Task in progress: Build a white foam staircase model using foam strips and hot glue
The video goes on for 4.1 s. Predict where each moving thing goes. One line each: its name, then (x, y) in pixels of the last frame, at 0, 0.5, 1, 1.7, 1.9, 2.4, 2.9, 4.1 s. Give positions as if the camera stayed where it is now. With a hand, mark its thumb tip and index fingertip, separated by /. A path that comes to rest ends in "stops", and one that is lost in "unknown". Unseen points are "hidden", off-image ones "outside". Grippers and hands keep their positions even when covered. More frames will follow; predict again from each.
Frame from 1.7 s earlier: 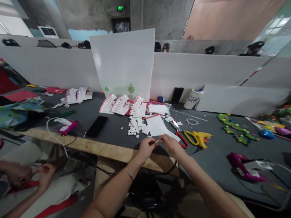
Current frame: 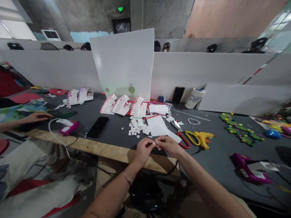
small white foam roll: (155, 142) (154, 142) (153, 142) (151, 149) (150, 146) (145, 146) (138, 149) (138, 145)
left hand: (155, 144)/(155, 145) (156, 144)/(155, 143) (155, 143)/(154, 142) (153, 150)/(152, 149) (151, 148)/(150, 147) (146, 147)/(144, 147) (139, 148)/(139, 150) (138, 146)/(138, 148)
right hand: (155, 142)/(155, 143) (155, 141)/(156, 143) (154, 141)/(154, 143) (152, 148)/(153, 148) (152, 146)/(151, 146) (144, 145)/(144, 146) (139, 147)/(140, 149) (139, 147)/(140, 149)

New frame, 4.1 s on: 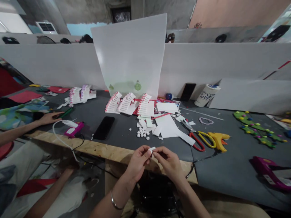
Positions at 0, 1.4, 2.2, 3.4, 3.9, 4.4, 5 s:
small white foam roll: (151, 150) (156, 158) (158, 157) (154, 153) (149, 151) (152, 151) (158, 151)
left hand: (153, 152)/(151, 152) (157, 158)/(157, 159) (159, 160)/(159, 159) (157, 156)/(154, 153) (152, 153)/(149, 150) (154, 154)/(153, 151) (159, 154)/(158, 152)
right hand: (154, 152)/(153, 153) (157, 157)/(157, 159) (161, 157)/(160, 158) (158, 150)/(159, 154) (154, 149)/(153, 151) (155, 150)/(155, 156) (162, 149)/(161, 152)

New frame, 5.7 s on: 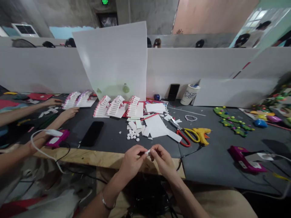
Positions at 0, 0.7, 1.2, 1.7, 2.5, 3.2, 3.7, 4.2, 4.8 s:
small white foam roll: (148, 152) (149, 152) (150, 153) (152, 156) (155, 163) (141, 159) (134, 150) (136, 152) (133, 150)
left hand: (146, 155)/(148, 154) (149, 153)/(151, 152) (150, 154)/(150, 154) (153, 156)/(153, 158) (157, 168)/(156, 156) (142, 160)/(143, 157) (132, 150)/(133, 147) (135, 152)/(136, 150) (134, 151)/(133, 149)
right hand: (151, 149)/(151, 154) (151, 149)/(152, 153) (152, 151)/(152, 155) (154, 154)/(157, 161) (158, 166)/(157, 169) (163, 163)/(161, 162) (187, 135)/(188, 139) (163, 132)/(164, 135) (201, 143)/(202, 148)

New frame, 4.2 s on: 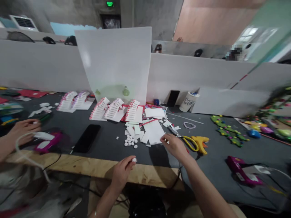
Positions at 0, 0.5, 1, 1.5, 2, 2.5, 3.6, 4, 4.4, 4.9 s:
small white foam roll: (134, 160) (131, 158) (130, 161) (131, 165) (140, 166) (145, 169) (146, 171) (146, 171) (144, 170) (156, 179)
yellow hot glue gun: (201, 143) (201, 143) (200, 141) (234, 157) (171, 196) (170, 197) (173, 200) (172, 200) (176, 166) (177, 174)
left hand: (134, 161)/(135, 158) (132, 159)/(131, 156) (132, 162)/(131, 158) (131, 168)/(133, 162) (141, 169)/(141, 162) (144, 173)/(146, 166) (145, 175)/(147, 170) (145, 174)/(147, 169) (146, 173)/(145, 166) (156, 183)/(157, 176)
right hand: (163, 140)/(163, 143) (201, 153)/(202, 159) (192, 144)/(199, 147) (219, 158)/(205, 155) (164, 213)/(167, 203) (159, 203)/(169, 203) (160, 202)/(172, 205) (161, 202)/(172, 206) (173, 174)/(181, 176) (177, 172)/(171, 166)

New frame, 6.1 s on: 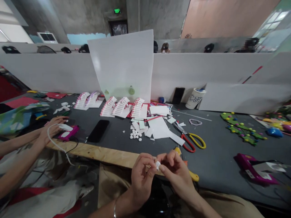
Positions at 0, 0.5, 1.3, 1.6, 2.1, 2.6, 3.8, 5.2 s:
small white foam roll: (157, 165) (159, 167) (149, 160) (141, 154) (139, 148) hidden hidden hidden
white foam strip: (177, 139) (177, 139) (177, 139) (177, 139) (177, 139) (177, 139) (177, 139) (132, 151)
left hand: (154, 167)/(155, 170) (158, 168)/(154, 166) (149, 163)/(150, 158) (140, 156)/(141, 152) (139, 151)/(139, 148) (138, 149)/(140, 149) (141, 139)/(142, 130) (125, 154)/(126, 154)
right hand: (160, 166)/(171, 167) (161, 170)/(173, 177) (151, 157)/(157, 155) (146, 156)/(144, 155) (142, 148)/(142, 150) (143, 147)/(141, 151) (149, 151)/(146, 149) (141, 153)/(139, 154)

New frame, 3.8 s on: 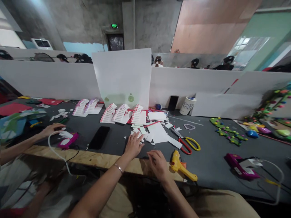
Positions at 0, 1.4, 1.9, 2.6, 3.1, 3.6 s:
white foam strip: (175, 142) (135, 156) (132, 153) (133, 155) (119, 141) (96, 132)
left hand: (142, 144)/(143, 135) (128, 159)/(129, 159) (126, 160)/(127, 156) (129, 162)/(127, 158) (114, 142)/(114, 143) (115, 125)/(110, 121)
right hand: (152, 154)/(148, 153) (144, 157)/(142, 159) (141, 157)/(138, 155) (140, 159)/(141, 160) (143, 156)/(141, 154) (173, 148)/(169, 146)

